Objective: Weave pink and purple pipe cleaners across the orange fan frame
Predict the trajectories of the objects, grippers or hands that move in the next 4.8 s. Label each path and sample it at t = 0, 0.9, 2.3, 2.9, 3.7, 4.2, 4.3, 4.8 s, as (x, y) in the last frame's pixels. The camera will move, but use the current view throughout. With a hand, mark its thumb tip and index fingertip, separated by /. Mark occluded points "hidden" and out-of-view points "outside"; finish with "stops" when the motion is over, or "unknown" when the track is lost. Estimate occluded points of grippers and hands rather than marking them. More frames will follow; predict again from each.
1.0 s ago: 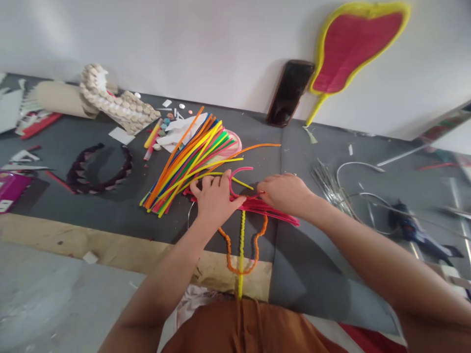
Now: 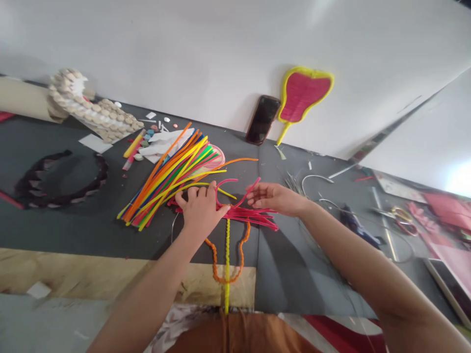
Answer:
left hand: (225, 204)/(213, 182) (226, 205)/(215, 184) (224, 203)/(226, 196) (230, 203)/(230, 206) (223, 201)/(222, 205) (219, 194)/(216, 176) (228, 202)/(235, 194) (222, 202)/(228, 207)
right hand: (254, 206)/(246, 193) (240, 205)/(240, 212) (240, 206)/(234, 202) (242, 205)/(230, 201) (243, 198)/(242, 201) (247, 201)/(245, 204) stops

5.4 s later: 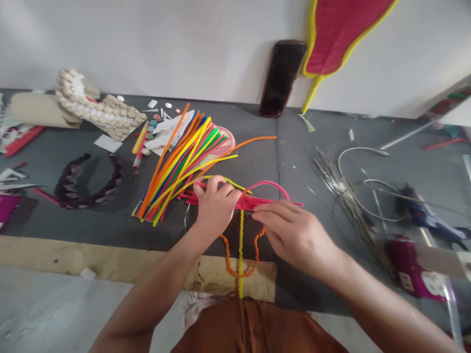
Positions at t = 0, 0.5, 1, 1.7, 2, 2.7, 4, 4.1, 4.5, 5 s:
left hand: (232, 194)/(240, 199) (234, 194)/(242, 199) (210, 187)/(228, 182) (236, 196)/(236, 202) (208, 193)/(208, 196) (197, 198)/(197, 203) (215, 193)/(221, 196) (217, 192)/(221, 196) (212, 190)/(218, 193) (211, 193)/(225, 197)
right hand: (271, 219)/(251, 219) (250, 198)/(250, 204) (248, 199)/(247, 201) (250, 201)/(241, 197) (248, 208)/(239, 201) (251, 215)/(230, 203) (250, 215)/(233, 203) (250, 216)/(233, 203) (251, 219)/(238, 205) (254, 204)/(245, 204)

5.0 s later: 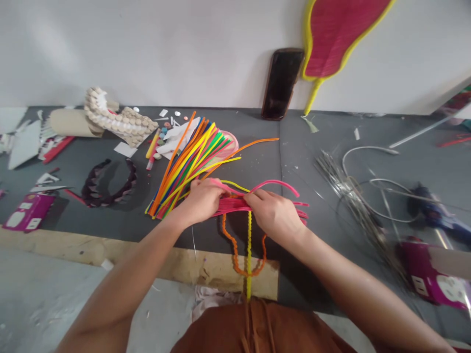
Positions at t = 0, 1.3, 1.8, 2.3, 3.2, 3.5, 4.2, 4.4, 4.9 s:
left hand: (216, 193)/(229, 197) (233, 200)/(235, 201) (231, 201)/(241, 198) (234, 199)/(234, 202) (213, 197)/(217, 206) (206, 194)/(213, 201) (250, 225)/(246, 201) (249, 226)/(241, 200) (236, 203)/(236, 204)
right hand: (257, 203)/(248, 204) (257, 200)/(251, 204) (256, 200)/(251, 199) (247, 218)/(241, 206) (265, 217)/(251, 201) (264, 217)/(248, 200) (258, 216)/(249, 203) (258, 217)/(248, 200) (258, 190)/(250, 186)

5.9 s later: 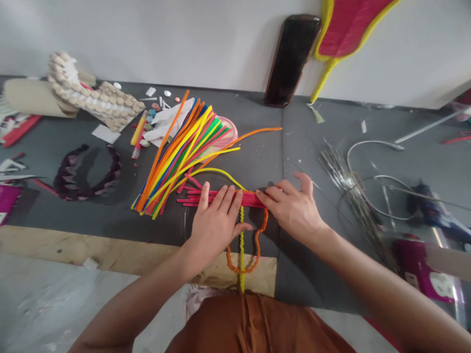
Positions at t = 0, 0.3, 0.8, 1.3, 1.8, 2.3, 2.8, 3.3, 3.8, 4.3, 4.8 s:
orange fan frame with yellow stem and pink pipe cleaners: (242, 216) (242, 216) (251, 228) (253, 225) (253, 229) (260, 248) (269, 292) (269, 294) (263, 285) (261, 280) (260, 276)
left hand: (253, 224)/(243, 193) (254, 222)/(241, 192) (253, 222)/(251, 198) (243, 224)/(229, 196) (239, 202)/(238, 201) (243, 227)/(242, 222) (262, 274)/(257, 245) (261, 273)/(255, 263) (250, 261)/(251, 258) (247, 261)/(246, 252) (253, 258)/(259, 225)
right hand: (269, 199)/(257, 193) (303, 198)/(283, 189) (245, 229)/(255, 199) (258, 236)/(269, 203) (286, 214)/(273, 203) (266, 226)/(260, 222) (287, 266)/(270, 256) (278, 277)/(274, 270) (266, 261)/(272, 263) (265, 254)/(270, 256) (263, 252)/(269, 255)

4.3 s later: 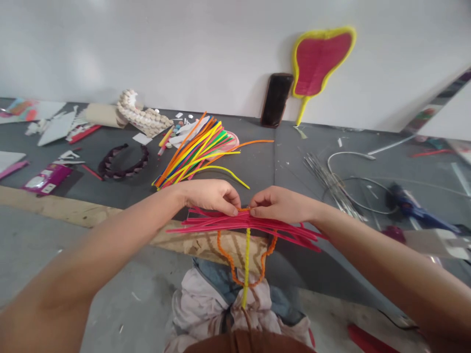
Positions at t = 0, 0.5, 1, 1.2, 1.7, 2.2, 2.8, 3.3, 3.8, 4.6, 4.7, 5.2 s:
orange fan frame with yellow stem and pink pipe cleaners: (248, 237) (248, 237) (248, 228) (245, 231) (246, 231) (245, 231) (123, 158) (150, 185) (232, 181) (251, 182) (256, 185) (261, 197)
left hand: (237, 218)/(237, 216) (242, 219)/(250, 200) (232, 178)/(236, 169) (234, 212)/(247, 203) (241, 235)/(240, 214) (228, 211)/(231, 207) (154, 171)/(150, 165) (190, 198)/(199, 190) (267, 207)/(266, 206) (281, 208)/(273, 210) (291, 210)/(283, 215) (279, 205)/(278, 185)
right hand: (251, 214)/(257, 221) (250, 213)/(256, 221) (252, 203)/(251, 208) (249, 203)/(248, 207) (253, 229)/(248, 207) (269, 200)/(259, 196) (247, 192)/(243, 181) (261, 157)/(256, 150) (265, 186)/(254, 182) (284, 198)/(272, 191) (284, 196)/(275, 195) (290, 193)/(283, 190)

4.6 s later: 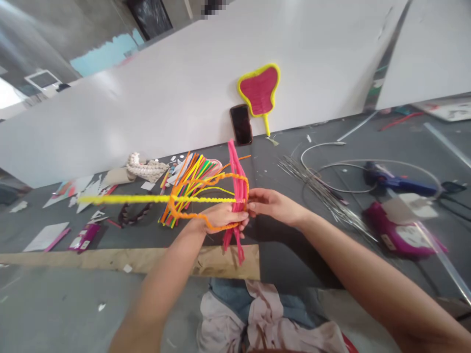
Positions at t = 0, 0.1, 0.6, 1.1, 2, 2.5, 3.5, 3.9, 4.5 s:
orange fan frame with yellow stem and pink pipe cleaners: (223, 200) (226, 201) (233, 209) (229, 206) (189, 188) (245, 221) (237, 220) (225, 208) (228, 202)
left hand: (251, 215)/(252, 218) (257, 215)/(259, 220) (244, 213)/(249, 196) (239, 204)/(243, 195) (204, 184)/(206, 170) (235, 216)/(241, 205) (243, 223)/(237, 203) (226, 197)/(231, 191) (224, 196)/(231, 190)
right hand: (248, 207)/(244, 202) (246, 206)/(246, 205) (252, 201)/(254, 199) (247, 209)/(251, 208) (261, 183)/(258, 185) (276, 179)/(267, 177) (248, 218)/(245, 201) (259, 108)/(268, 98) (272, 94)/(275, 94)

